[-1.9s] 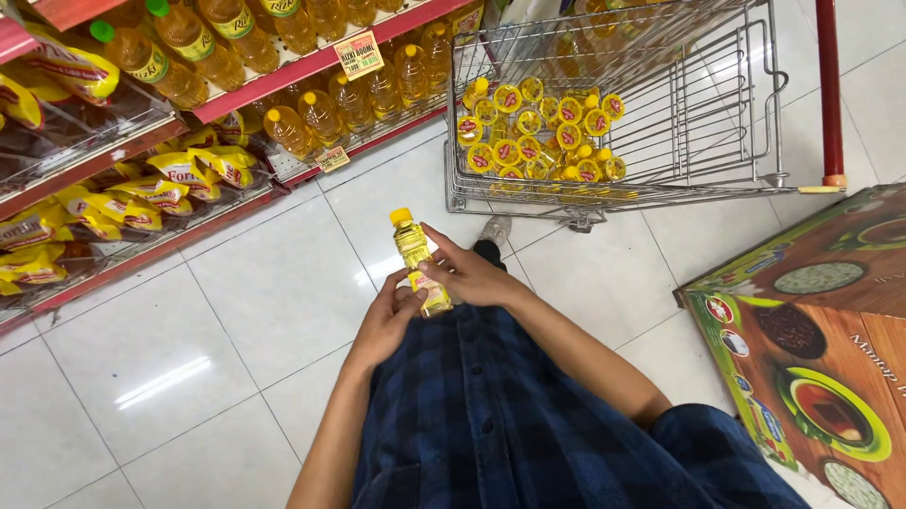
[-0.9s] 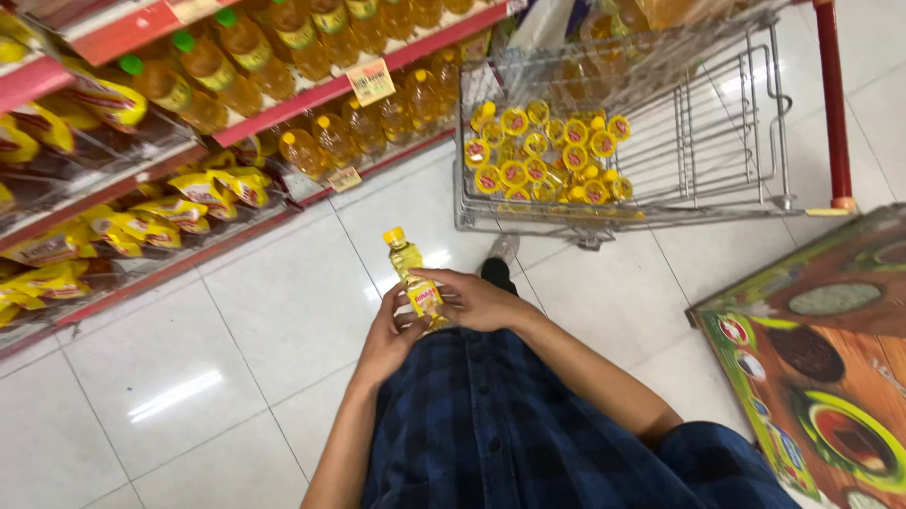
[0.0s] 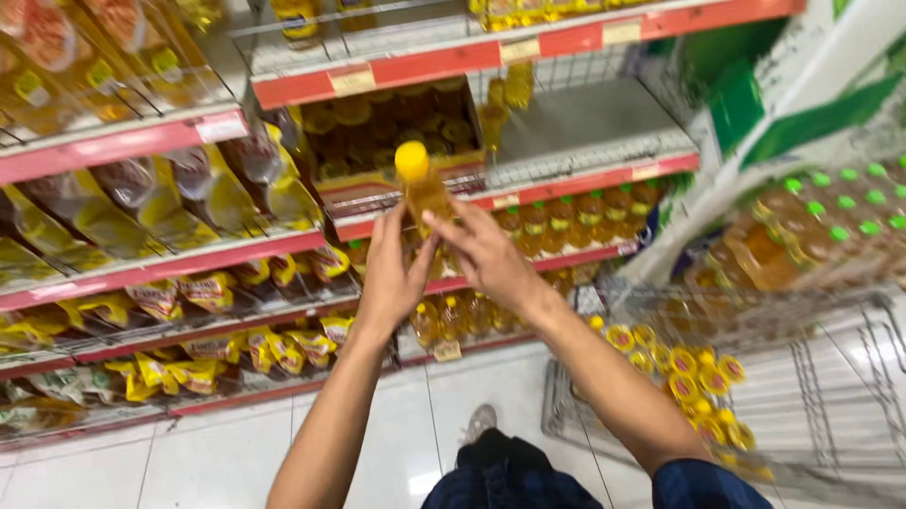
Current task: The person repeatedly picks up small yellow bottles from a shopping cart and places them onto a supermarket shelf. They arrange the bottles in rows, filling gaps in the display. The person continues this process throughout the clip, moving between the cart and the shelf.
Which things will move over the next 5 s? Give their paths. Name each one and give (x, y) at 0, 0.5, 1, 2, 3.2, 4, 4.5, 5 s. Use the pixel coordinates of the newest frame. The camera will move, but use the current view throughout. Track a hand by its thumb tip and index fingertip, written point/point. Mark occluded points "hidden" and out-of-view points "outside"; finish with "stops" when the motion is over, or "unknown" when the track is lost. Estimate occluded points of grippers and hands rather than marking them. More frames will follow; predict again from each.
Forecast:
small ribbed oil bottle with yellow cap and yellow-red label: (429, 205) outside outside outside hidden hidden hidden hidden
left hand: (437, 236)/(411, 195) outside outside (424, 10)/outside (485, 444)/(479, 447) (546, 421)/(540, 424) (665, 390)/(659, 389) (712, 413)/(702, 408)
right hand: (448, 243)/(421, 218) outside (433, 15)/outside (439, 32)/outside (511, 445)/(509, 450) outside (784, 434)/(782, 423) (764, 446)/(769, 446)

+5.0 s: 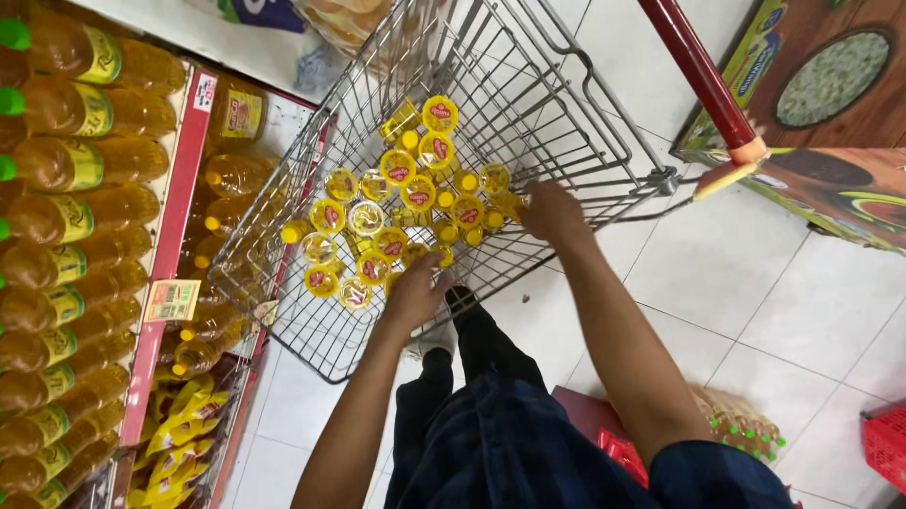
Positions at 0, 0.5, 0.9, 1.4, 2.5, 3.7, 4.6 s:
small ribbed oil bottle with yellow cap and yellow-red label: hidden hidden hidden (506, 198) outside outside hidden
left hand: (449, 274)/(444, 259) (497, 226)/(502, 200) (501, 223)/(503, 204) (513, 218)/(507, 181) outside outside unknown
right hand: (517, 214)/(523, 197) (506, 216)/(510, 215) (509, 211)/(515, 215) (507, 219)/(514, 188) outside outside unknown

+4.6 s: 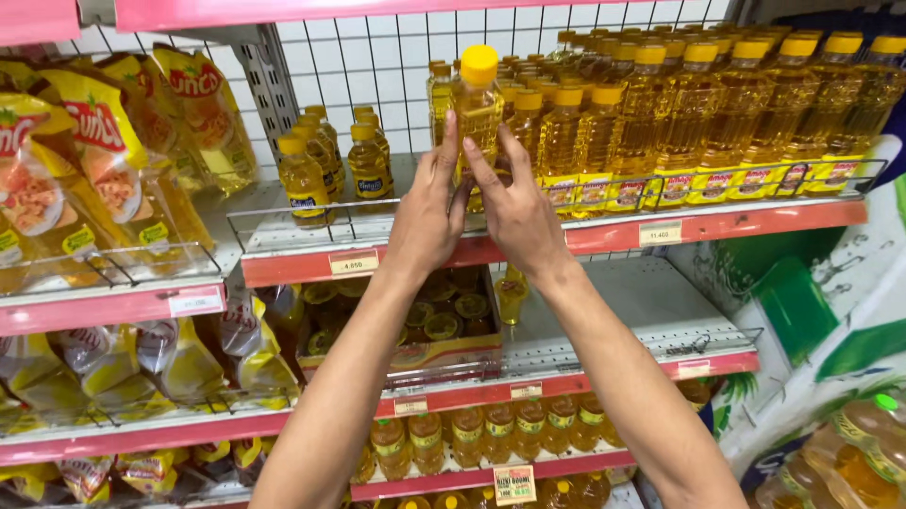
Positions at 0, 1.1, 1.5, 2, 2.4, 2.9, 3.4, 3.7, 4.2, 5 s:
small ribbed oil bottle with yellow cap and yellow-red label: (478, 127) (486, 153) stops
left hand: (467, 183)/(451, 113) (485, 204)/(490, 159) (482, 258)/(483, 197) outside outside outside outside outside outside outside
right hand: (489, 183)/(462, 139) (490, 234)/(480, 193) (513, 303)/(518, 259) outside outside outside outside outside outside outside

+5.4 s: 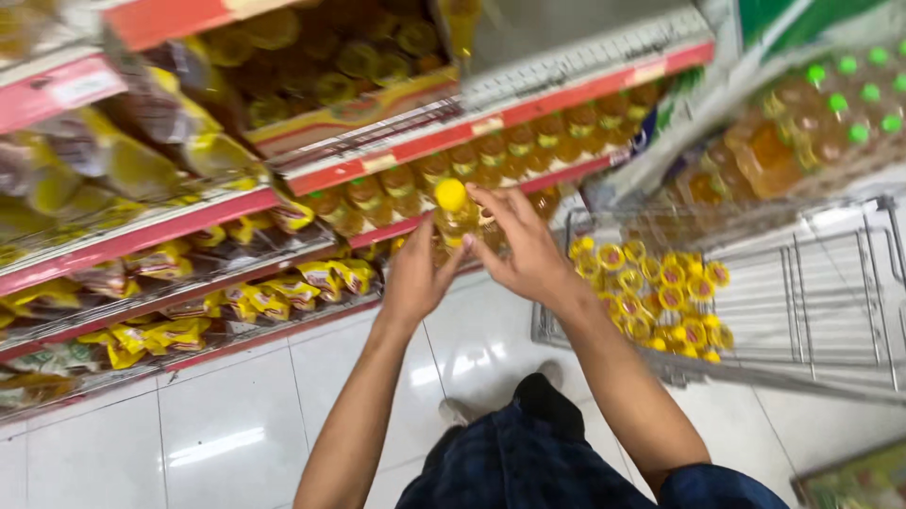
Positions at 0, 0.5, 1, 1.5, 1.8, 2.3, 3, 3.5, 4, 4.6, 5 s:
short oil bottle with yellow cap and dark blue label: (454, 215) outside outside outside outside outside outside outside outside hidden hidden
left hand: (470, 241)/(440, 211) outside outside outside outside outside outside outside outside (481, 388)/(501, 358) (546, 399)/(557, 381)
right hand: (470, 238)/(466, 189) outside outside outside outside outside outside outside outside (491, 378)/(493, 378) (582, 424)/(586, 424)

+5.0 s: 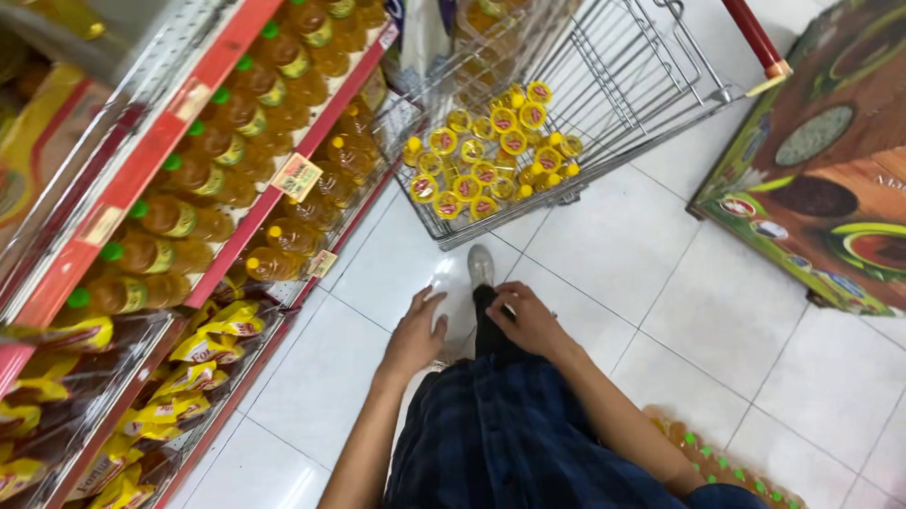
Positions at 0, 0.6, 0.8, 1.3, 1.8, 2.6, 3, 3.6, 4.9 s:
short oil bottle with yellow cap and dark blue label: hidden hidden hidden (512, 136) (524, 87) (309, 277) (140, 379) outside outside
left hand: (444, 318)/(447, 294) (506, 163)/(508, 151) (513, 118)/(510, 103) (513, 146)/(510, 109) (523, 102)/(510, 73) (337, 283)/(306, 279) (145, 408)/(98, 379) outside outside
right hand: (489, 312)/(493, 308) (551, 118)/(552, 100) (531, 106)/(530, 84) (512, 122)/(508, 110) (527, 72)/(525, 62) (332, 285)/(296, 247) (215, 398)/(141, 353) (39, 396)/outside outside

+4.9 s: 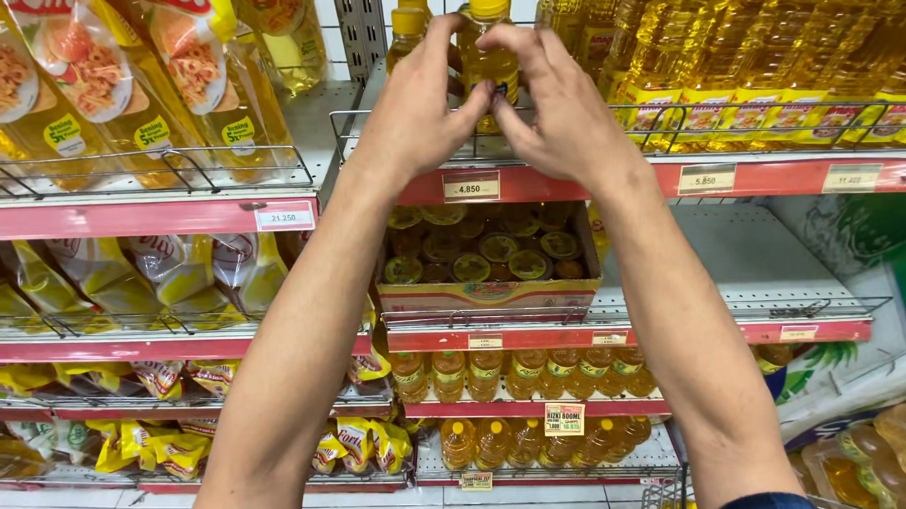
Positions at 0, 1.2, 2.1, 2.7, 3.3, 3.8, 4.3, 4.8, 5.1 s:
short oil bottle with yellow cap and dark blue label: (490, 68) (493, 86) (494, 86) (482, 80) (482, 80) (482, 80) (482, 80) hidden hidden
left hand: (486, 86)/(471, 32) (523, 82)/(462, 59) (525, 79)/(464, 57) (434, 98)/(433, 62) (455, 116)/(457, 111) (452, 116)/(458, 108) (436, 194)/(451, 125) outside outside
right hand: (500, 103)/(484, 39) (568, 42)/(550, 7) (475, 17)/(485, 33) (490, 116)/(503, 96) (503, 140)/(478, 106) (502, 147)/(476, 106) (527, 199)/(508, 141) outside outside

